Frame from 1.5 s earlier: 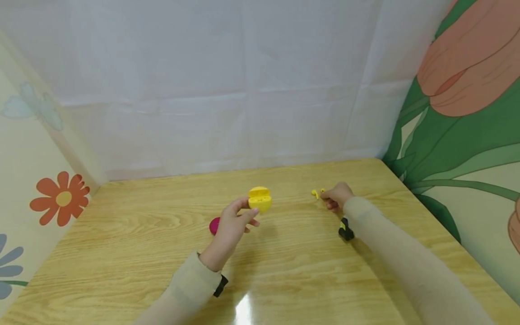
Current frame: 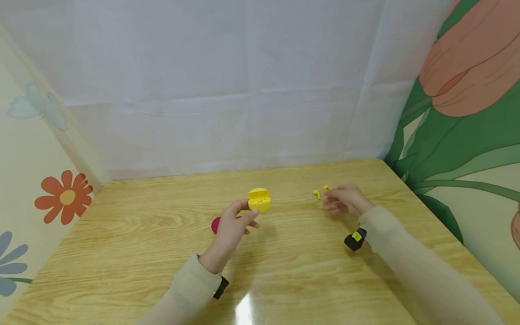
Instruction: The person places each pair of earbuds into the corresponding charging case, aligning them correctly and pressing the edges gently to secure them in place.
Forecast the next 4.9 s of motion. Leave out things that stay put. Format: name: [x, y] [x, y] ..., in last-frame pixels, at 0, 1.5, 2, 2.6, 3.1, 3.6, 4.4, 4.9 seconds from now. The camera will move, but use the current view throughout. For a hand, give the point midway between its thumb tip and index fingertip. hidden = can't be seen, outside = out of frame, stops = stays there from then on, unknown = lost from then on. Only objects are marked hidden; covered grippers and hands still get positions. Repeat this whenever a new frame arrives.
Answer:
yellow earbud: [326, 188] [312, 186] [306, 186] [300, 188] [295, 188] [289, 191] [282, 193] [278, 191]
left hand: [260, 207] [262, 208] [262, 208] [262, 208] [264, 209] [265, 209] [268, 210] [272, 210]
right hand: [329, 195] [314, 195] [308, 195] [302, 199] [299, 199] [293, 202] [285, 204] [281, 203]

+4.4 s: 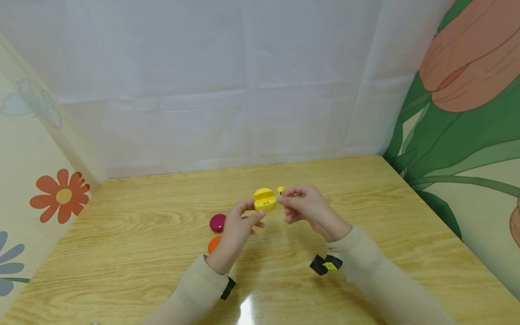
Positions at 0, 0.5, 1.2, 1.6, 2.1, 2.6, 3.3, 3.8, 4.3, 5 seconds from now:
yellow earbud: [280, 190] [276, 189] [272, 193] [273, 197] [271, 198] stops
right hand: [283, 201] [279, 201] [275, 202] [276, 198] [291, 193] [308, 187] [321, 186] [326, 189] [328, 191] [326, 193]

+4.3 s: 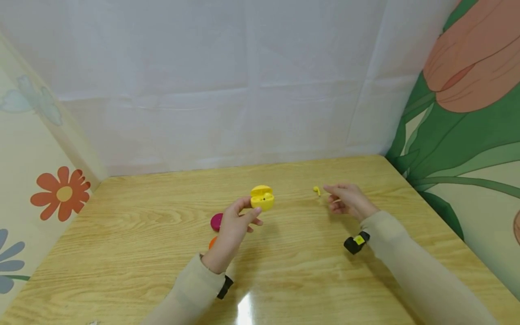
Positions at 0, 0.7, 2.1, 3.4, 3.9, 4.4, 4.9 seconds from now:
right hand: [330, 191] [328, 193] [323, 193] [322, 191] [319, 193] [318, 195] [314, 198]

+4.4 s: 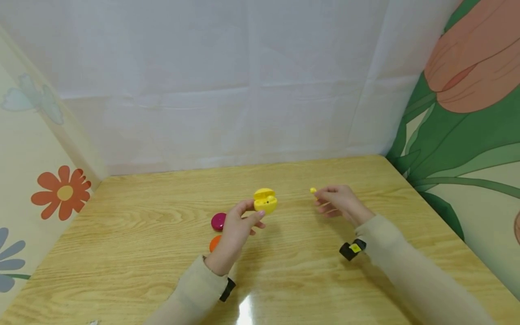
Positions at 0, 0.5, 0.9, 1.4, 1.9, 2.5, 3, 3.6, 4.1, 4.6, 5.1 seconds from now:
yellow earbud: [313, 190] [309, 193] [305, 193] [294, 194] [288, 196] [278, 199] [269, 198] [265, 199] [264, 202] stops
right hand: [319, 196] [314, 199] [310, 199] [302, 200] [295, 202] [284, 206] [275, 204] [272, 206] [268, 204] [281, 197] [281, 193]

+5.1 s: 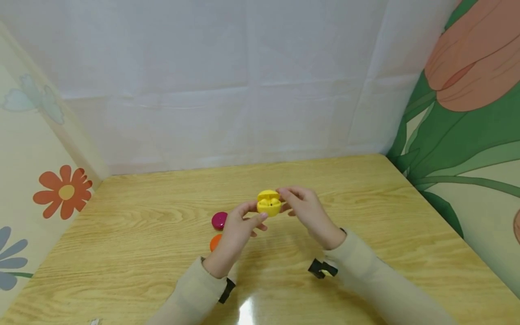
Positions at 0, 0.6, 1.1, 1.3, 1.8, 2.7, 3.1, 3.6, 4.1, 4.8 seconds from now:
yellow charging case: [269, 203] [268, 205] [259, 205] [254, 204] [245, 204] [231, 198] [227, 197] [223, 196] stops
left hand: [269, 210] [269, 210] [259, 210] [255, 209] [244, 206] [229, 202] [225, 200] [223, 199] stops
right hand: [281, 192] [283, 190] [270, 202] [265, 204] [255, 203] [240, 198] [235, 195] [232, 196] [228, 195] [226, 198]

